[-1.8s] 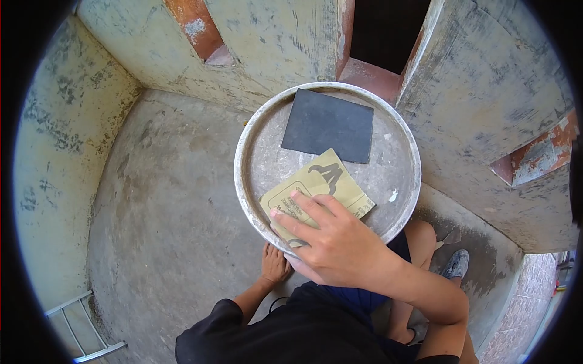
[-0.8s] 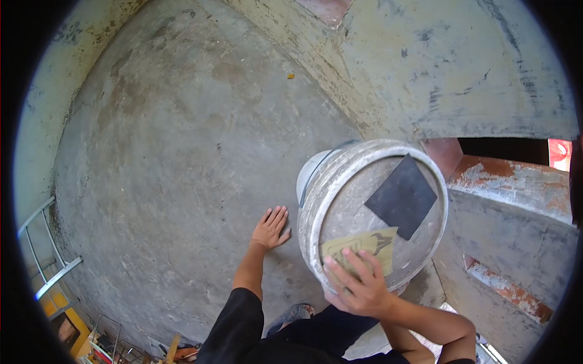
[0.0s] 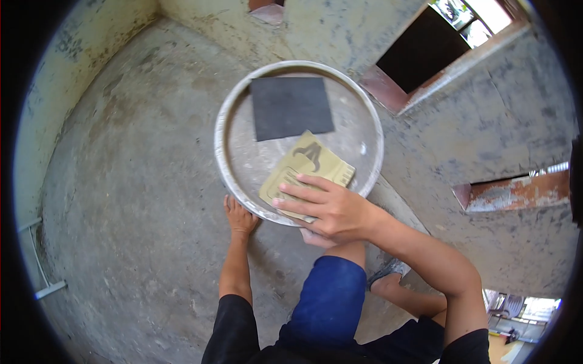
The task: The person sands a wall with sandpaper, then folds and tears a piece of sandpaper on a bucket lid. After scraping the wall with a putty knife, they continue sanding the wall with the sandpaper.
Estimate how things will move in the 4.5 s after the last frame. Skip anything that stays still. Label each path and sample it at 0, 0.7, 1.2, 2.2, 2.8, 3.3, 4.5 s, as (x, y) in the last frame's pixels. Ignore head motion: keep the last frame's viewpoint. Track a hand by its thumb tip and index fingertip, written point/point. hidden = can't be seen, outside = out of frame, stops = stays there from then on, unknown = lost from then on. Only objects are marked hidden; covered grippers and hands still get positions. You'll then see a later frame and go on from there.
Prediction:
white paint bucket with lid: (299, 144) (300, 130) (294, 125) (216, 145) (217, 144) (211, 145) (221, 154)
yellow-backed printed sandpaper: (306, 177) (316, 149) (333, 150) (240, 146) (234, 174) (288, 177) (290, 180)
dark gray sandpaper sheet: (291, 107) (300, 90) (295, 88) (189, 122) (193, 121) (197, 125) (197, 125)
left hand: (257, 208)/(250, 197) (208, 172)/(220, 167) (245, 129)/(234, 129) (167, 188)/(157, 195) (167, 188)/(156, 196) (169, 185)/(131, 191) (243, 194)/(256, 182)
right hand: (310, 227)/(288, 210) (301, 203)/(295, 178) (298, 209)/(300, 173) (249, 172)/(236, 132) (227, 202)/(210, 191) (267, 207)/(269, 179) (262, 231)/(284, 184)

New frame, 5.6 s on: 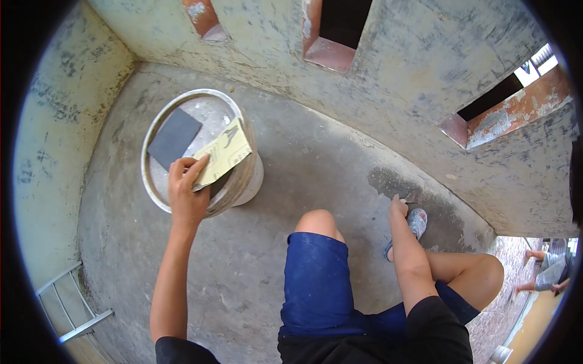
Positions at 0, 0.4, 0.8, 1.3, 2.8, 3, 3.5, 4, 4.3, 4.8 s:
white paint bucket with lid: (202, 155) (202, 155) (202, 155) (199, 159) (155, 193) (151, 194) (152, 197) stops
yellow-backed printed sandpaper: (220, 155) (212, 154) (210, 157) (205, 164) (151, 206) (151, 206) (145, 196) (142, 198) stops
dark gray sandpaper sheet: (174, 138) (174, 138) (174, 138) (174, 138) (128, 187) stops
putty knife with cream handle: (407, 198) (377, 138) (250, 87) (228, 98) (132, 161) (136, 155) (147, 170) (166, 184) (175, 185) (177, 179)
left hand: (204, 181)/(205, 155) (199, 184)/(195, 160) (197, 186)/(194, 160) (172, 171)/(169, 160) (126, 229)/(125, 240) (126, 212)/(108, 210) (144, 207)/(127, 191) stops
right hand: (395, 196)/(396, 205) (367, 163)/(371, 165) (223, 127)/(254, 125) (218, 145)/(242, 131) (152, 192)/(162, 171) (153, 184)/(162, 164) (157, 188)/(161, 174) (156, 187)/(158, 172) stops

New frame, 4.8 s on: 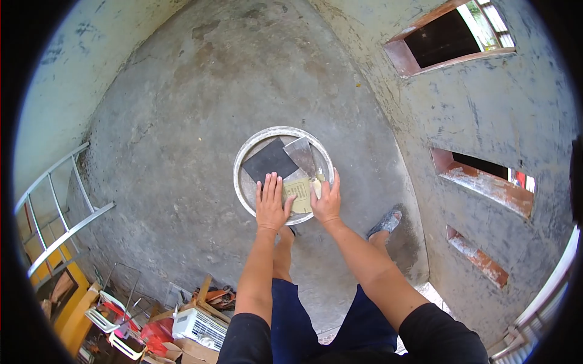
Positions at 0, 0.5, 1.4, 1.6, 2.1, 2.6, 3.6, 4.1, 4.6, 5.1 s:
white paint bucket with lid: (283, 175) (284, 175) (283, 175) (283, 176) (273, 140) (260, 58) (255, 60) (258, 59) (263, 29) (255, 16)
yellow-backed printed sandpaper: (298, 196) (296, 195) (299, 191) (299, 192) (282, 153) (260, 61) (251, 40) (252, 35) (257, 9) (256, 6)
dark gray sandpaper sheet: (270, 163) (271, 164) (270, 166) (270, 166) (263, 117) (247, 36) (239, 28) (243, 24) outside outside
putty knife with cream handle: (306, 164) (307, 165) (307, 165) (307, 165) (308, 128) (288, 41) (273, 34) (277, 28) (279, 5) outside
left hand: (292, 198)/(279, 178) (260, 192)/(228, 183) (259, 192)/(232, 188) (260, 192)/(236, 182) (238, 143)/(227, 136) (220, 57)/(211, 58) (220, 52)/(201, 52) (220, 50)/(209, 49) (229, 14)/(219, 13) outside
right hand: (312, 188)/(322, 182) (312, 187)/(323, 182) (311, 187)/(323, 183) (311, 185)/(323, 180) (297, 154)/(307, 150) (275, 62)/(290, 63) (268, 44)/(283, 49) (268, 40)/(280, 46) (268, 15)/(281, 23) (268, 5)/(286, 14)

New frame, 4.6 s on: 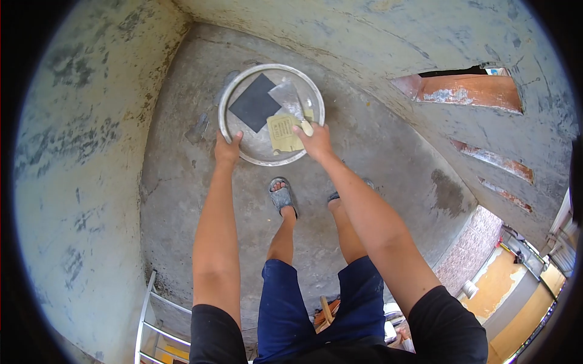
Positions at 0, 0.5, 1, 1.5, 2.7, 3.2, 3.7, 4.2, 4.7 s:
white paint bucket with lid: (271, 115) (259, 110) stops
yellow-backed printed sandpaper: (285, 132) (279, 127) (287, 122) (284, 122) (295, 124) (290, 126) stops
putty knife with cream handle: (293, 106) (290, 96) (367, 160) (396, 138) hidden hidden (383, 144) (398, 139) (422, 121)
left hand: (242, 133)/(223, 129) (232, 123)/(210, 117) (309, 145)/(299, 118) (304, 142)/(300, 117) (314, 146)/(310, 123) (308, 145)/(303, 122) (387, 136)/(389, 128) (401, 101)/(411, 97) (403, 103)/(412, 98)
right hand: (296, 127)/(308, 124) (293, 122)/(310, 116) (366, 172)/(360, 180) (397, 143)/(392, 143) (386, 144)/(387, 142) (377, 131)/(376, 129) (389, 143)/(387, 142) (397, 143)/(395, 141) (427, 136)/(426, 132)

